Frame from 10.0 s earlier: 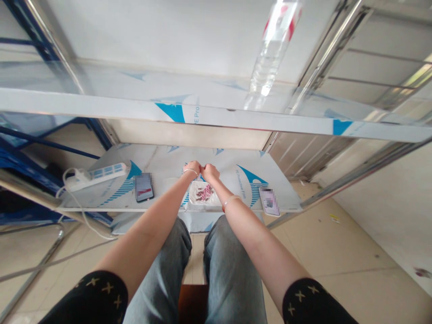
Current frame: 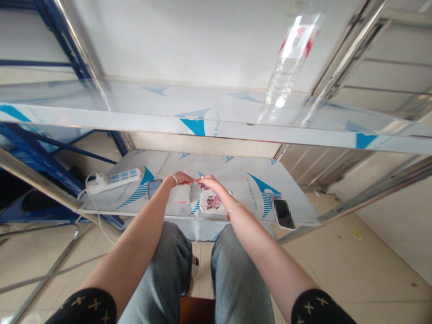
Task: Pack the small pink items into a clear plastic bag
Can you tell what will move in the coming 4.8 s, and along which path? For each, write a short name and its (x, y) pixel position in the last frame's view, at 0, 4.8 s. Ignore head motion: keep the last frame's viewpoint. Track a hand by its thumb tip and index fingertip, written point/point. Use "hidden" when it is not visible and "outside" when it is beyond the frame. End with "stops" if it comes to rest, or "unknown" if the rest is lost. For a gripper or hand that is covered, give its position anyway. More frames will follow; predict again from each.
right hand: (195, 182)/(196, 183) (269, 205)/(288, 201)

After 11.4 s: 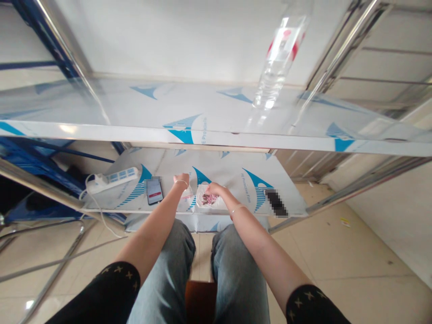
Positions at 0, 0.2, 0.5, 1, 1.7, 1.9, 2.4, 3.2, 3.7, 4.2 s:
small clear plastic bag: (187, 188) (200, 181) (207, 180) (207, 181) (207, 181) (207, 181) (204, 182) (206, 180) (207, 180) (208, 183)
left hand: (190, 183)/(191, 180) (200, 177)/(200, 177) (205, 178)/(206, 179) (206, 181)/(206, 181) (208, 182)/(205, 184) (208, 182)/(205, 183) (201, 179)/(199, 180) (204, 178)/(204, 181) (205, 188)/(209, 173) (207, 188)/(207, 178)

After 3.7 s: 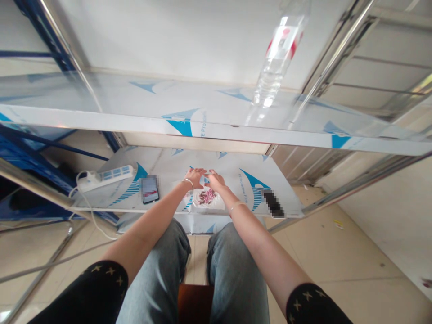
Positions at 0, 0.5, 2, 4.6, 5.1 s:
left hand: (202, 188)/(207, 172) (204, 187)/(204, 177) (201, 182)/(198, 174) (197, 186)/(197, 179) (196, 187)/(197, 178)
right hand: (205, 185)/(204, 177) (205, 182)/(204, 179) (201, 196)/(201, 197) unknown

